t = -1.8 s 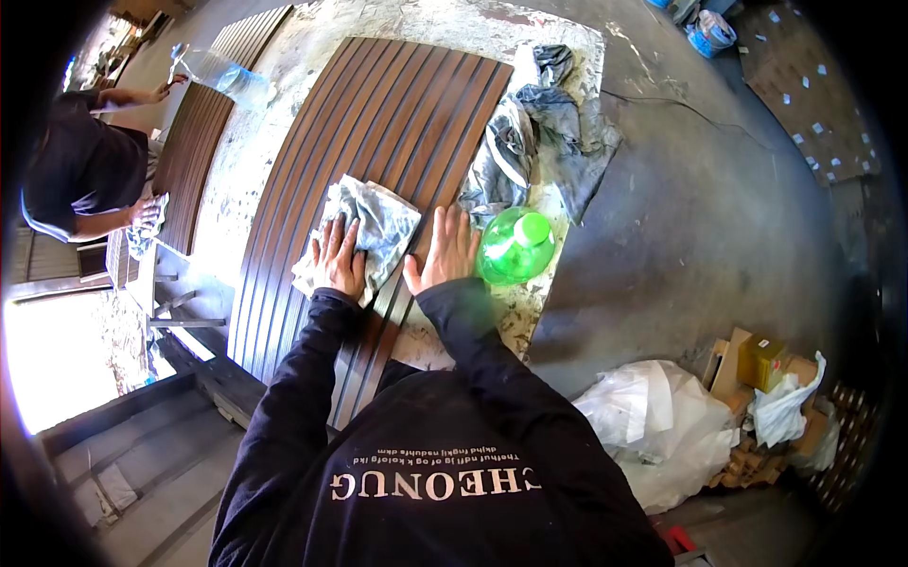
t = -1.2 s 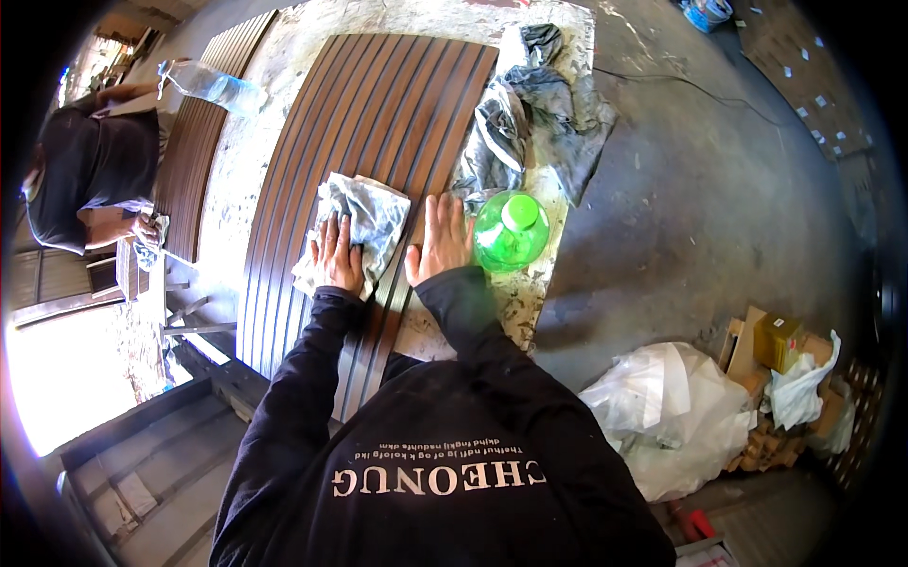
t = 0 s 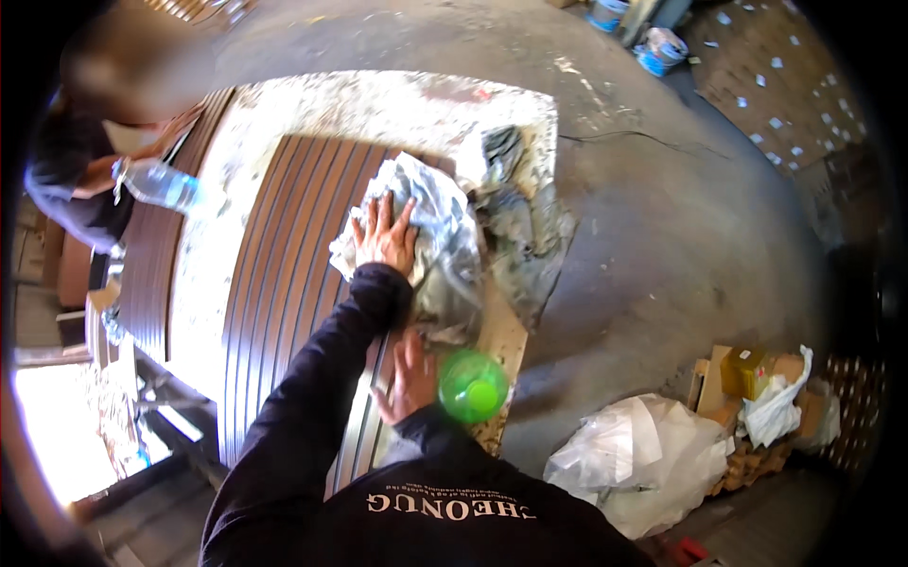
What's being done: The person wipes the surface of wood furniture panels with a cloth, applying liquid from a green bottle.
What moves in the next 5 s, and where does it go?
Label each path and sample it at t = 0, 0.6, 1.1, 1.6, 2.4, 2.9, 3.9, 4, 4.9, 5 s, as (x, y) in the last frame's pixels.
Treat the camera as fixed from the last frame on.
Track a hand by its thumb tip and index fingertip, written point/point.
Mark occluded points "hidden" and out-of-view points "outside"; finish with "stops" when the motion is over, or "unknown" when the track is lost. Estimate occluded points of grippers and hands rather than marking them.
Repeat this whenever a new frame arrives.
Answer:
stained white wiping cloth: (404, 215) (371, 261) (323, 418) (370, 234) (374, 222) (383, 192) (275, 439) (281, 425) (329, 148) (313, 193)
left hand: (413, 230)/(410, 201) (371, 286)/(365, 255) (327, 446)/(314, 424) (386, 260)/(373, 221) (385, 249)/(372, 208) (399, 214)/(381, 180) (287, 447)/(261, 433) (298, 437)/(269, 416) (344, 160)/(327, 127) (318, 215)/(304, 177)
right hand: (369, 388)/(400, 343) (384, 355)/(402, 319) (393, 354)/(403, 315) (384, 375)/(396, 330) (382, 376)/(396, 331) unknown

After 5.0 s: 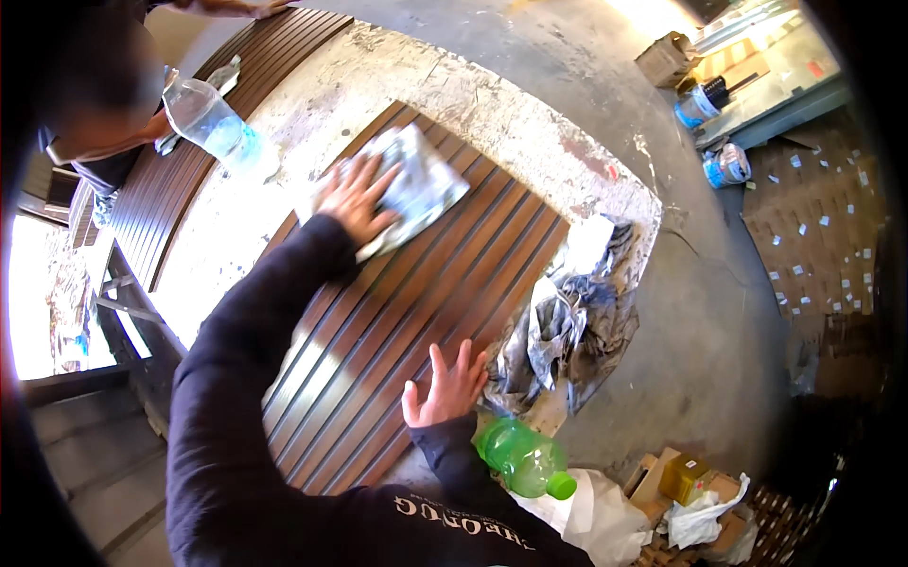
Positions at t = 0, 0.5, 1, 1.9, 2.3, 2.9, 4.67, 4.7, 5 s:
stained white wiping cloth: (397, 187) (339, 228) (433, 134) (210, 377) (209, 365) (197, 447) (230, 514) (225, 520) (258, 488)
left hand: (394, 214)/(395, 165) (334, 258)/(336, 203) (435, 151)/(427, 106) (202, 372)/(203, 371) (201, 367)/(203, 366) (181, 444)/(183, 430) (218, 508)/(223, 496) (210, 516)/(220, 502) (247, 495)/(242, 478)
right hand: (411, 381)/(436, 344) (409, 385)/(434, 349) (421, 380)/(446, 345) (443, 349)/(456, 322) (436, 362)/(443, 335) (374, 542)/(391, 530) (400, 399)/(417, 376) (403, 398)/(421, 375) (306, 495)/(321, 454)

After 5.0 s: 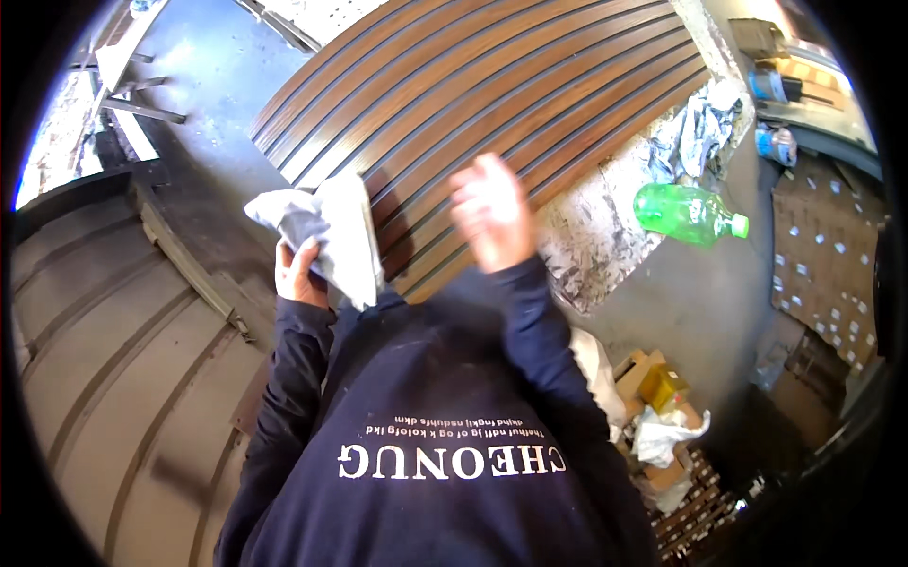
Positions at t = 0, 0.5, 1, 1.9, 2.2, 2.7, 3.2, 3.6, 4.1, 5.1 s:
stained white wiping cloth: (326, 234) (274, 221) (265, 261) (321, 219) (340, 226) (353, 182) (253, 217) (267, 153) (247, 139) (314, 89)
left hand: (309, 243)/(302, 223) (253, 273)/(205, 217) (244, 255)/(259, 243) (331, 208)/(326, 187) (346, 216)/(356, 203) (369, 168)/(382, 150) (253, 208)/(254, 190) (282, 131)/(273, 116) (309, 127)/(311, 110) (369, 90)/(368, 80)
right hand: (458, 208)/(492, 158) (286, 261)/(285, 246) (277, 276)/(293, 244) (513, 166)/(566, 147) (507, 152)/(563, 144) (520, 161)/(569, 153) (521, 158)/(569, 148) (525, 163)/(572, 153) (526, 164)/(573, 155) (548, 145)/(591, 135)

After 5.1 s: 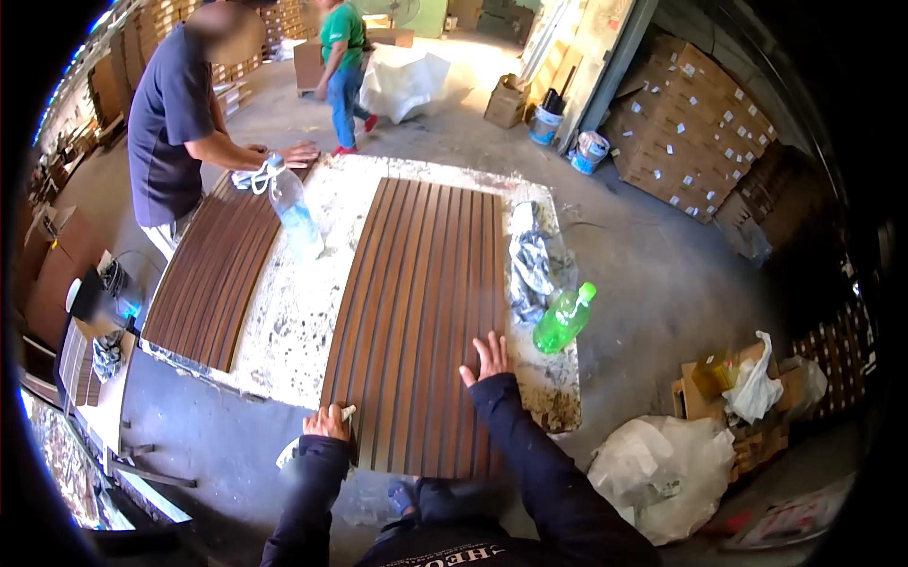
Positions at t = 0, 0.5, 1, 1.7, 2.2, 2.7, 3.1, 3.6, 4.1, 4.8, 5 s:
stained white wiping cloth: (312, 437) (304, 440) (351, 421) (365, 421) (421, 403) (378, 422) (342, 429) (343, 443) (350, 397) (377, 246) (359, 195)
left hand: (345, 419)/(339, 414) (351, 401)/(344, 400) (356, 402)/(347, 403) (364, 414)/(364, 401) (416, 369)/(412, 357) (433, 450)/(398, 391) (327, 435)/(305, 398) (391, 467)/(367, 434) (371, 382)/(365, 375) (399, 230)/(384, 233) (384, 178)/(371, 180)
right hand: (464, 369)/(478, 340) (453, 369)/(470, 341) (455, 374)/(471, 347) (456, 372)/(471, 345) (417, 410)/(416, 367) (404, 406)/(390, 407) (416, 375)/(399, 362) (454, 342)/(468, 312) (448, 343)/(465, 313) (431, 285)/(441, 292) (423, 289)/(434, 294)

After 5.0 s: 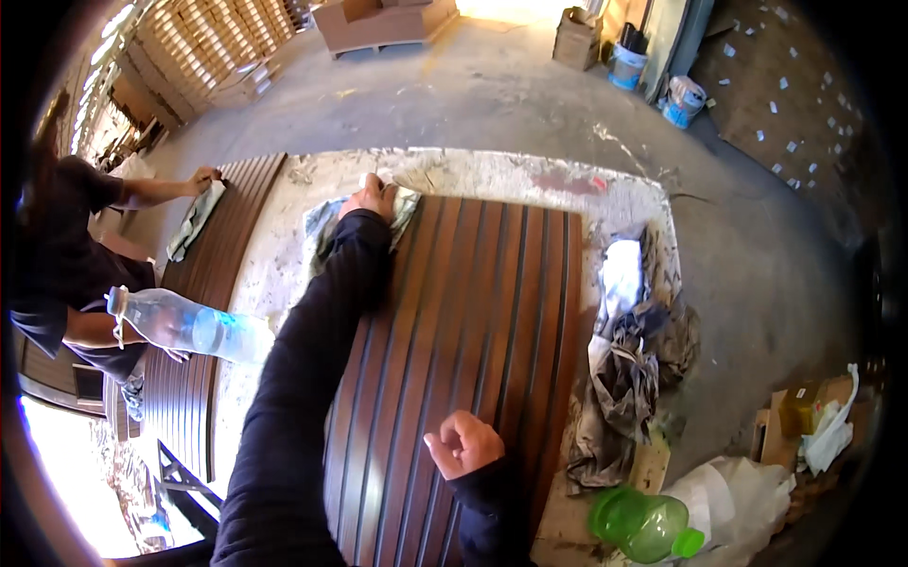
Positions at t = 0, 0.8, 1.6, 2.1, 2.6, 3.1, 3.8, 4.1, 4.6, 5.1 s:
stained white wiping cloth: (357, 220) (385, 239) outside (407, 532) outside outside (347, 403) (463, 400) outside (348, 510)
left hand: (395, 185)/(377, 189) (423, 211)/(409, 211) outside (462, 529)/(456, 520) outside outside (378, 378)/(365, 378) (531, 378)/(510, 372) outside (372, 490)/(359, 483)
right hand: (429, 431)/(446, 441) (480, 388)/(499, 414) (476, 509)/(481, 485) (499, 511)/(500, 486) (499, 517)/(505, 489) (489, 519)/(491, 495) (519, 529)/(532, 505) (522, 530)/(541, 503) (524, 518)/(544, 497) (594, 565)/(610, 550)

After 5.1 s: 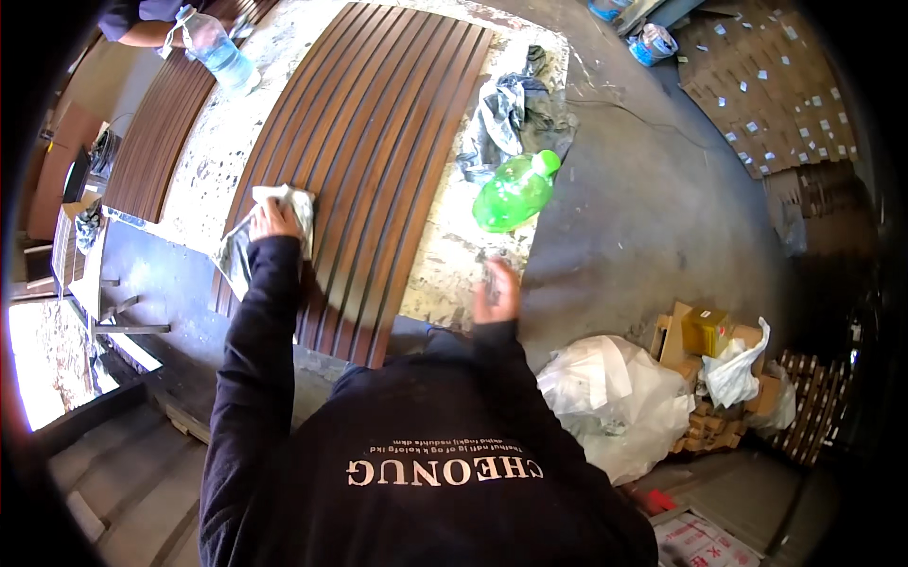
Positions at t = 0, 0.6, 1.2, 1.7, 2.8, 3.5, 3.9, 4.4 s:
stained white wiping cloth: (265, 230) (238, 361) (273, 326) (292, 296) (314, 291) (295, 275) (316, 307) (329, 232)
green plastic bottle: (515, 193) (500, 190) (489, 223) (369, 318) (379, 322) (387, 256) (523, 180) (518, 180)
left hand: (290, 205)/(280, 200) (220, 341)/(215, 343) (232, 315)/(254, 279) (266, 259)/(301, 254) (288, 277)/(325, 249) (273, 267)/(294, 231) (332, 305)/(301, 276) (374, 233)/(351, 196)
right hand: (478, 286)/(491, 263) (480, 212)/(523, 176) (472, 244)/(508, 202) (385, 334)/(374, 267) (393, 332)/(389, 266) (420, 276)/(405, 215) (503, 194)/(538, 163) (455, 253)/(470, 233)

